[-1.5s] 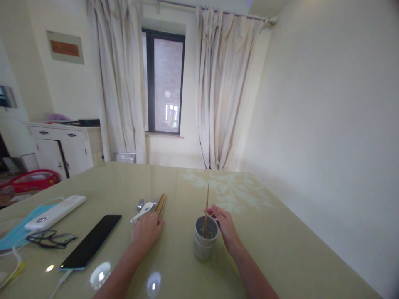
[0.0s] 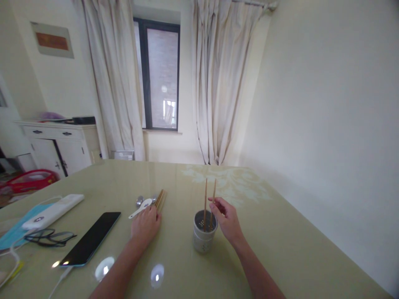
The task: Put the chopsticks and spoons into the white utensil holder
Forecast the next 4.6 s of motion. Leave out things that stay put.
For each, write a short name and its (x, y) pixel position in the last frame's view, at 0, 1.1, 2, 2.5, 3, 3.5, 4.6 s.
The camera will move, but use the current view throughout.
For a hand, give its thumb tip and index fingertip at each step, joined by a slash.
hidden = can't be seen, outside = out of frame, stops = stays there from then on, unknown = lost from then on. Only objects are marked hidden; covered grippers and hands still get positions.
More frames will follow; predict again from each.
wooden chopstick: hidden (236, 198) (212, 205) (211, 204) hidden hidden hidden
wooden chopstick: hidden hidden hidden (185, 194) (217, 207) (218, 202) hidden
wooden chopstick: hidden hidden hidden hidden (151, 214) (158, 202) (167, 208)
left hand: (157, 212)/(155, 217) (171, 208)/(175, 207) (156, 212)/(153, 216) (172, 206)/(173, 208) (191, 226)/(198, 218) (153, 209)/(152, 210) (159, 212)/(157, 217)
right hand: (210, 203)/(207, 201) (240, 195)/(232, 201) (212, 202)/(212, 212) (212, 201)/(211, 211) (218, 206)/(212, 208) (219, 199)/(218, 196) (213, 200)/(212, 201)

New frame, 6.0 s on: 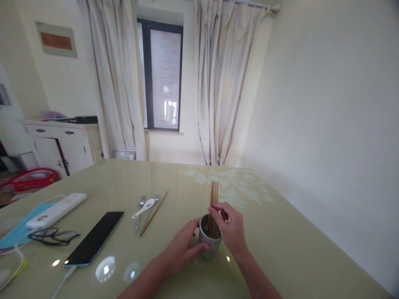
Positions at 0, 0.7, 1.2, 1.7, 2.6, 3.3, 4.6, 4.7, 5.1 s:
white ceramic spoon: (145, 207) (145, 207) (145, 207) (145, 207) (151, 203) (168, 199) (215, 225) (216, 230) (216, 230)
metal spoon: (139, 213) (139, 213) (139, 213) (139, 213) (139, 213) hidden (165, 206) (166, 207) (166, 197)
wooden chopstick: (155, 213) (155, 213) (163, 200) (185, 195) (232, 204) (223, 208) hidden hidden hidden
left hand: (208, 246)/(208, 220) (208, 248)/(208, 221) (169, 210)/(168, 210) (174, 209)/(174, 212) (147, 209)/(147, 206) (165, 205)/(166, 205) (160, 212)/(159, 215) (160, 212)/(159, 215) (161, 204)/(164, 205)
right hand: (210, 207)/(211, 209) (211, 206)/(212, 216) (227, 196)/(222, 207) (236, 201)/(223, 206) (228, 198)/(221, 196) (218, 200)/(214, 208) (219, 214)/(213, 212) (218, 215)/(213, 214) (222, 211)/(217, 211)

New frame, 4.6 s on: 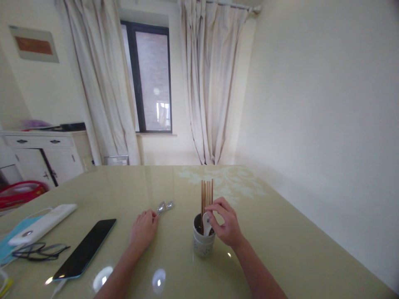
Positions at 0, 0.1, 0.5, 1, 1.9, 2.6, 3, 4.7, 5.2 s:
white utensil holder: (203, 237) (203, 237) (203, 237) (203, 237) (203, 237) (203, 237) (203, 237) (207, 217) (226, 207)
white ceramic spoon: (207, 223) (208, 228) (208, 228) (208, 228) (208, 228) (208, 228) (208, 228) (211, 208) (230, 200)
metal spoon: (160, 209) (160, 210) (159, 200) (197, 220) (205, 215) (199, 214) (199, 214) (204, 198) (223, 192)
long thin metal spoon: (168, 207) (168, 207) (168, 207) (168, 207) (165, 213) (196, 217) (229, 199) (217, 196) (235, 190)
bundle of wooden chopsticks: (207, 202) (207, 202) (207, 202) (207, 202) (207, 202) (207, 202) (207, 202) (210, 188) (228, 182)
left hand: (155, 216)/(154, 218) (155, 215)/(155, 219) (155, 207)/(158, 208) (186, 226)/(190, 225) (158, 215)/(159, 219) (184, 229)/(191, 220) (187, 225)/(192, 223) (187, 221)/(189, 219) (186, 220)/(185, 229)
right hand: (211, 212)/(205, 211) (211, 212)/(205, 212) (214, 208)/(209, 209) (211, 211)/(205, 213) (210, 205)/(206, 204) (207, 214)/(201, 212) (245, 192)/(244, 196) (205, 225)/(204, 205) unknown

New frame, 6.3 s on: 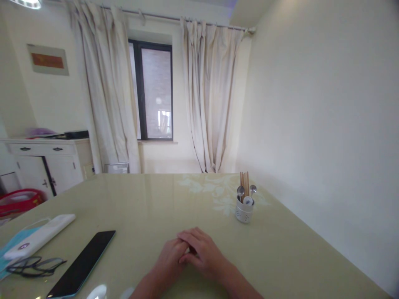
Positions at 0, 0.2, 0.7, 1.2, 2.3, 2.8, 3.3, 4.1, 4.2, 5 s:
white utensil holder: (244, 210) (244, 210) (244, 210) (244, 210) (216, 219) (193, 240) (191, 249) stops
white ceramic spoon: (248, 202) (248, 202) (248, 202) (248, 202) (219, 210) (197, 233) (195, 240) stops
metal spoon: (241, 194) (241, 194) (241, 194) (241, 194) (212, 201) (187, 220) (186, 226) (184, 227) (184, 224) (189, 227)
long thin metal spoon: (252, 193) (252, 193) (252, 193) (252, 193) (224, 199) (202, 215) (201, 218) stops
bundle of wooden chopsticks: (245, 186) (245, 186) (245, 186) (245, 186) (216, 191) (193, 207) (191, 212) stops
left hand: (192, 250)/(194, 252) (188, 246)/(195, 251) (194, 251)/(194, 253) (194, 242)/(196, 242) (185, 227)/(186, 223) (188, 235)/(187, 222) (180, 205)/(186, 212) (187, 207)/(185, 214) (188, 212)/(185, 217) (195, 219)/(194, 223)
right hand: (178, 259)/(175, 238) (186, 247)/(179, 236) (188, 246)/(183, 236) (195, 235)/(187, 232) (211, 219)/(218, 208) unknown

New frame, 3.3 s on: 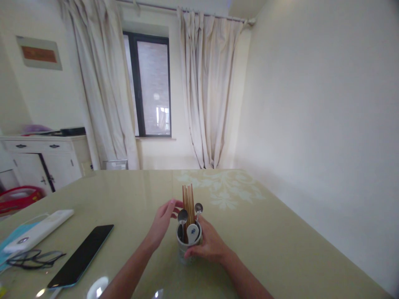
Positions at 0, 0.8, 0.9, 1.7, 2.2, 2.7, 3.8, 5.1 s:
metal spoon: (183, 220) (181, 220) (181, 218) (185, 221) (184, 221) (184, 221) (184, 221) (190, 214)
left hand: (177, 200)/(184, 206) (183, 202)/(182, 209) (184, 207)/(182, 211) (191, 213)/(191, 217) (190, 213)/(192, 217) (188, 213)/(187, 218) (185, 212)/(185, 215) (193, 203)/(192, 207)
right hand: (182, 261)/(184, 216) (181, 260)/(181, 220) (181, 260)/(181, 221) (182, 261)/(182, 223) (182, 259)/(182, 224) (182, 259)/(181, 221) (181, 258)/(181, 220) (181, 261)/(181, 228)

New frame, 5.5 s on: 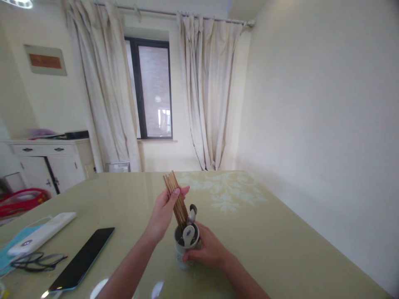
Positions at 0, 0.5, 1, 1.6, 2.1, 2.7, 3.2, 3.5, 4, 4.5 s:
metal spoon: (191, 219) (191, 219) (191, 219) (191, 219) (191, 219) (191, 219) (187, 213) (183, 211) (144, 219) (158, 225)
bundle of wooden chopsticks: (177, 201) (154, 211) (157, 233) (157, 233) (169, 226) (168, 225) (167, 232) stops
left hand: (180, 187)/(182, 189) (155, 188)/(155, 188) (167, 212)/(162, 215) (160, 253)/(160, 227) (179, 272)/(188, 234) (171, 240)/(178, 224) (189, 211)/(185, 219) (185, 208)/(176, 218) (158, 195)/(151, 202) (161, 215)/(160, 216)

